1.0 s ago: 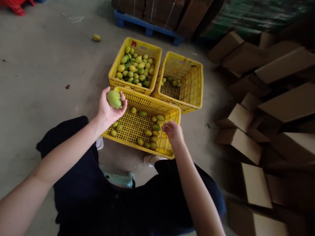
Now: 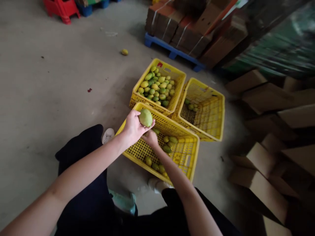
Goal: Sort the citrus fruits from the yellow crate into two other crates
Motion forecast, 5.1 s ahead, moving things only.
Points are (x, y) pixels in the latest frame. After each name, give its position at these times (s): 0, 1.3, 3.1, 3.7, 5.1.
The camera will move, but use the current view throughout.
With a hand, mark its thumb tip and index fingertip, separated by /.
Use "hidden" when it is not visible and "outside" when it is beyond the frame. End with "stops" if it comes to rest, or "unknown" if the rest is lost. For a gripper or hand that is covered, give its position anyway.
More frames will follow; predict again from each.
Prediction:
green citrus fruit: (146, 118) (197, 150) hidden (207, 136) (181, 129)
pale green citrus fruit: hidden (190, 135) (184, 133) (202, 135) (181, 132)
left hand: (140, 111)/(144, 110) (197, 166)/(203, 142) unknown

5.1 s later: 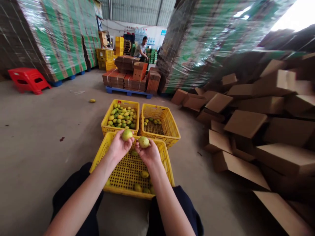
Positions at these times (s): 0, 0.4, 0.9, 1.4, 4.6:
green citrus fruit: (127, 135) (125, 136) (129, 147) (130, 144) hidden
pale green citrus fruit: (144, 142) (151, 139) (152, 148) (151, 145) (155, 125)
left hand: (125, 130)/(131, 130) (126, 128)/(131, 124) (129, 134)/(126, 140) (129, 133)/(130, 132) (121, 177)/(123, 171)
right hand: (146, 135)/(143, 136) (155, 132)/(151, 133) (155, 135)/(152, 141) (154, 134)/(152, 136) (171, 130)/(167, 131)

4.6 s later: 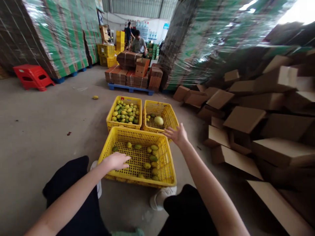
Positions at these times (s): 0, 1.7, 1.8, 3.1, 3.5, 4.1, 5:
small spotted yellow-green citrus fruit: hidden (118, 159) (132, 156) (126, 133) (137, 131) (139, 129) (138, 134)
large pale yellow citrus fruit: (156, 178) (156, 178) (156, 178) hidden (152, 127) (149, 133) (148, 141)
left hand: (128, 166)/(130, 161) (124, 160)/(124, 157) (132, 154)/(136, 155) (127, 128)/(130, 129) (136, 125)/(139, 127) (143, 135)/(139, 126) (139, 126)/(140, 134)
right hand: (174, 125)/(170, 126) (160, 166)/(161, 164) (158, 156)/(159, 153) unknown

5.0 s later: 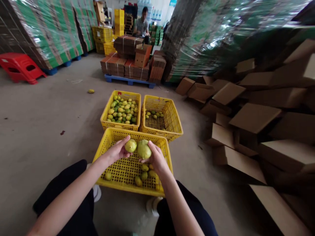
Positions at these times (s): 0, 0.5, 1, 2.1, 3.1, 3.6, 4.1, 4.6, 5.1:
small spotted yellow-green citrus fruit: (130, 146) (136, 144) (140, 137) (131, 144) (132, 136) (133, 139) (141, 141) (141, 143) (132, 145)
large pale yellow citrus fruit: (144, 150) (154, 152) (155, 145) (151, 151) (156, 146) (154, 148) (159, 146) (160, 146) (160, 151)
left hand: (131, 136)/(132, 145) (138, 150)/(134, 134) (136, 140)/(135, 126) (131, 131)/(137, 133) (129, 133)/(141, 133) (133, 134)/(141, 135) (147, 149)/(141, 137) (147, 151)/(143, 138) (133, 136)/(139, 137)
right hand: (145, 142)/(140, 146) (151, 158)/(156, 141) (157, 149)/(160, 141) (156, 140)/(148, 141) (162, 141)/(151, 136) (166, 141)/(156, 139) (156, 148)/(163, 139) (156, 148)/(171, 139) (166, 141)/(157, 141)

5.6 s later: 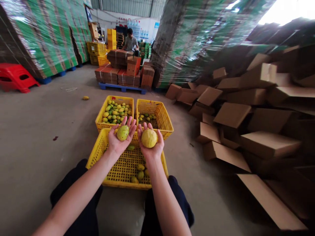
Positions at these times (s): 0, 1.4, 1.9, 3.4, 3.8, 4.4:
small spotted yellow-green citrus fruit: (123, 132) (122, 227) hidden hidden hidden hidden
large pale yellow citrus fruit: (149, 138) (168, 141) (158, 144) hidden hidden hidden
left hand: (122, 124)/(125, 116) (122, 135)/(128, 132) (94, 122)/(99, 120) (117, 159)/(118, 159) (140, 163)/(139, 161) (138, 167)/(138, 163)
right hand: (156, 129)/(150, 124) (172, 137)/(167, 129) (162, 140)/(156, 134) (175, 140)/(177, 139) (181, 139)/(184, 140) (176, 137)/(181, 136)

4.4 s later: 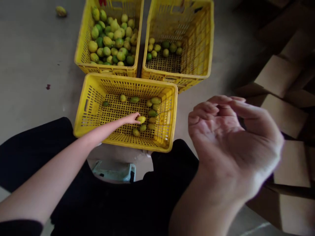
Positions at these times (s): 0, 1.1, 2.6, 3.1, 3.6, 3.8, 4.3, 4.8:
yellow oval citrus fruit: (141, 119) (88, 121) (97, 122) (106, 125) (102, 117) (88, 98) (48, 89) (60, 99)
elongated green citrus fruit: (153, 113) (155, 111) hidden hidden hidden hidden (117, 94) (112, 127)
left hand: (139, 124)/(140, 118) (94, 104)/(93, 107) (99, 107)/(102, 112) (109, 110)/(112, 118) (99, 101)/(105, 103) (80, 92)/(91, 86) (70, 115)/(34, 45) (89, 126)/(48, 77)
right hand: (223, 103)/(243, 104) (152, 117)/(150, 111) unknown

